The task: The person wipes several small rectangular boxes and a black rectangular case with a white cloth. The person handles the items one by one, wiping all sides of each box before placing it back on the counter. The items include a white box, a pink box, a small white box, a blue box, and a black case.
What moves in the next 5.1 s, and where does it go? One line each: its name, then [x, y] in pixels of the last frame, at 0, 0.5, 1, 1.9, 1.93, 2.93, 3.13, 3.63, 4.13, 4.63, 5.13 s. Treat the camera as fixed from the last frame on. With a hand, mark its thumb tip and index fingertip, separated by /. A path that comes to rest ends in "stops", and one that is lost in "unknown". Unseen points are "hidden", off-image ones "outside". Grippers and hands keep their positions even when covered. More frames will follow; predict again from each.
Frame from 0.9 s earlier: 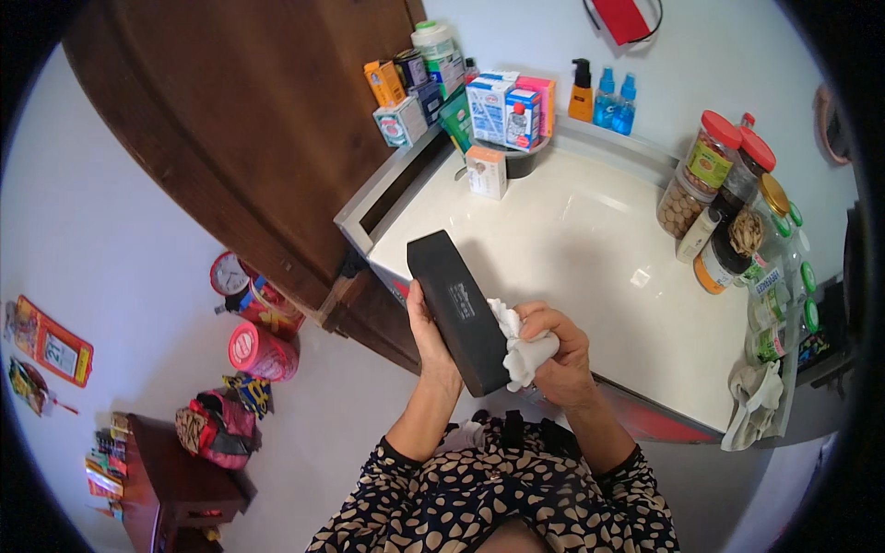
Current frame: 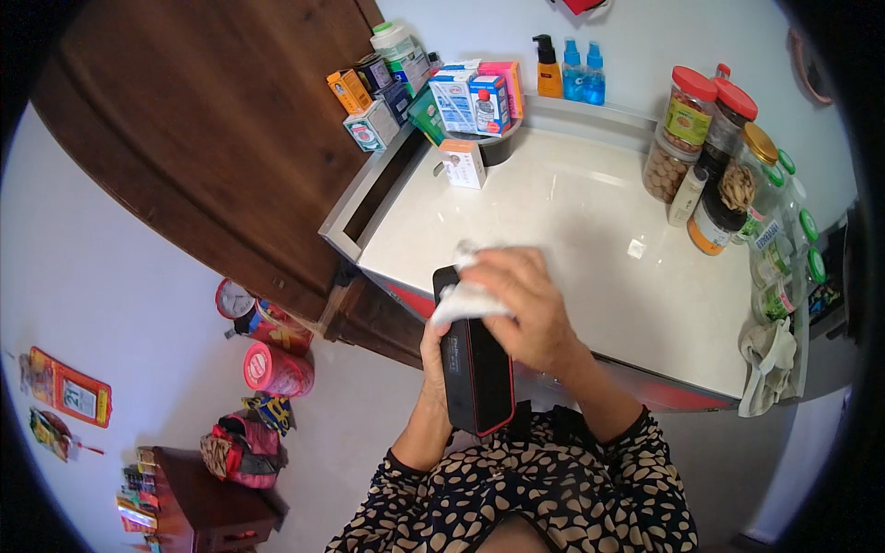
black rectangular case with red trim: [474, 354] [465, 340] [457, 317] [443, 307] [442, 307] [454, 327] [450, 323] [457, 325] [467, 335] [462, 301] [440, 282]
white cloth: [466, 297] [463, 309] [485, 364] [476, 373] [482, 375] [483, 305] [488, 340] [491, 332] [453, 292] [469, 334] [473, 341]
left hand: [428, 312]/[482, 293] [412, 298]/[468, 276] [415, 294]/[472, 277] [402, 276]/[450, 271] [401, 276]/[449, 269] [399, 294]/[450, 271] [396, 291]/[451, 270] [405, 291]/[462, 271] [420, 283]/[458, 260] [433, 263]/[464, 265] [393, 265]/[434, 257]
right hand: [494, 302]/[474, 274] [484, 326]/[467, 295] [504, 364]/[478, 323] [490, 392]/[474, 367] [496, 395]/[480, 372] [504, 316]/[475, 287] [509, 350]/[481, 318] [512, 340]/[487, 313] [483, 298]/[445, 274] [492, 372]/[469, 359] [472, 368]/[461, 368]

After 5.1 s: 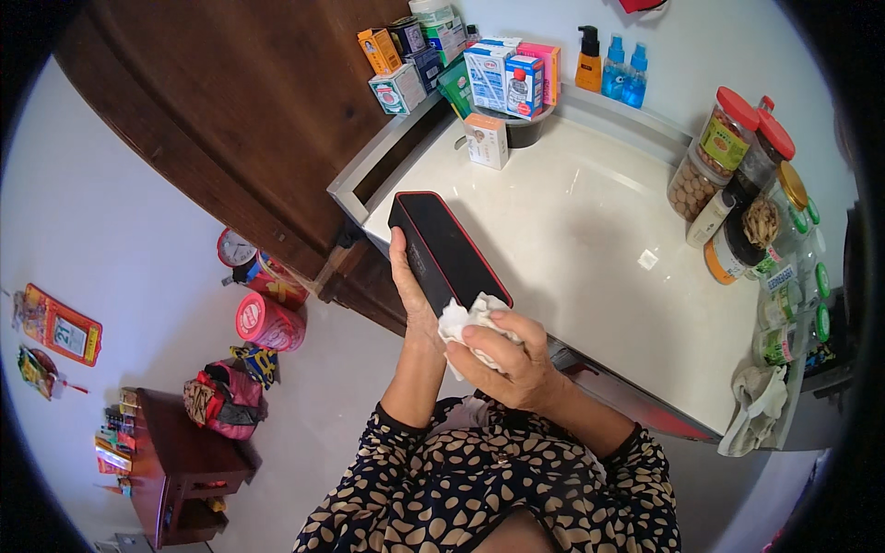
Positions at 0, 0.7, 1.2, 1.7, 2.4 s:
black rectangular case with red trim: [445, 259] [439, 256] [446, 276] [449, 284] [451, 298]
white cloth: [470, 325] [481, 319] [494, 340] [496, 301] [490, 279]
left hand: [399, 234]/[443, 232] [394, 229]/[435, 205] [421, 235]/[476, 210] [459, 251]/[474, 213] [456, 255]/[501, 235]
right hand: [464, 353]/[454, 351] [480, 350]/[476, 344] [506, 352]/[490, 334] [513, 312]/[493, 272] [509, 293]/[492, 254]

